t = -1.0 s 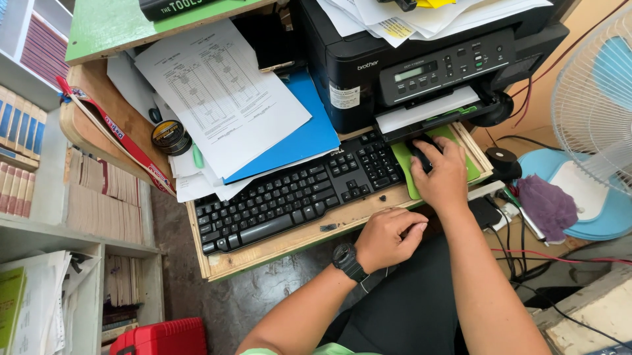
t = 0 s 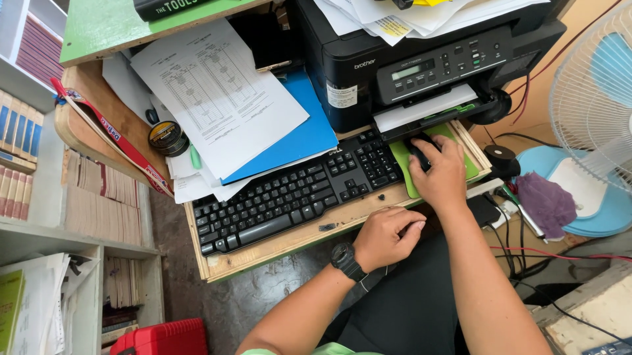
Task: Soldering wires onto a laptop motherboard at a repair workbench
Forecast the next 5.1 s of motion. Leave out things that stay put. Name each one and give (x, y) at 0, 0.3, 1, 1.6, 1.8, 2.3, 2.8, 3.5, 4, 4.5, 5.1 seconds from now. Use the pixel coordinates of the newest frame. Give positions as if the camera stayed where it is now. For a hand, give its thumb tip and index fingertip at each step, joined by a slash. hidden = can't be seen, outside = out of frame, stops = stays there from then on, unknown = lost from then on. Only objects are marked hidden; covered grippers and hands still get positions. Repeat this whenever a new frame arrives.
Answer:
left hand: (421, 222)/(427, 220) (421, 222)/(426, 220) (421, 223)/(426, 220) (437, 236)/(445, 237) (481, 270)/(484, 274) outside outside outside outside outside outside
right hand: (413, 159)/(414, 142) (413, 159)/(414, 142) (413, 159)/(414, 142) (439, 178)/(451, 160) (489, 252)/(504, 232) outside outside outside outside outside outside

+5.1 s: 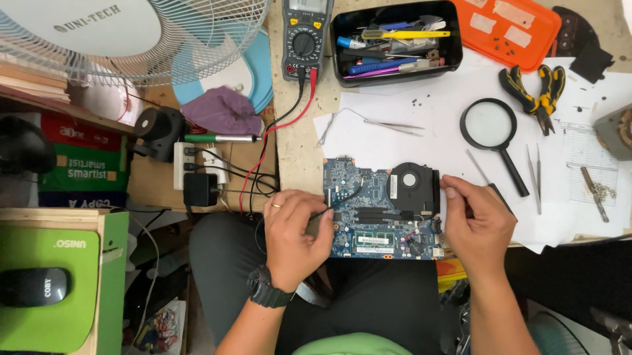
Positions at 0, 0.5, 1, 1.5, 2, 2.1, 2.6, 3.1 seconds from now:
blue laptop motherboard with black fan: (382, 209) (381, 214) (381, 213) (382, 213) (382, 214) (383, 215) (381, 219) (378, 226)
left hand: (328, 211)/(325, 213) (322, 215)/(323, 220) (323, 218)/(325, 222) (325, 215)/(324, 216) (326, 213)/(323, 215) (325, 213)/(324, 214) (325, 215)/(323, 222) (261, 207)/(265, 202)
right hand: (451, 188)/(446, 179) (451, 191)/(446, 179) (450, 190)/(444, 178) (452, 193)/(445, 182) (456, 193)/(446, 181) (458, 194)/(448, 181) (460, 194)/(450, 182) (465, 203)/(460, 186)

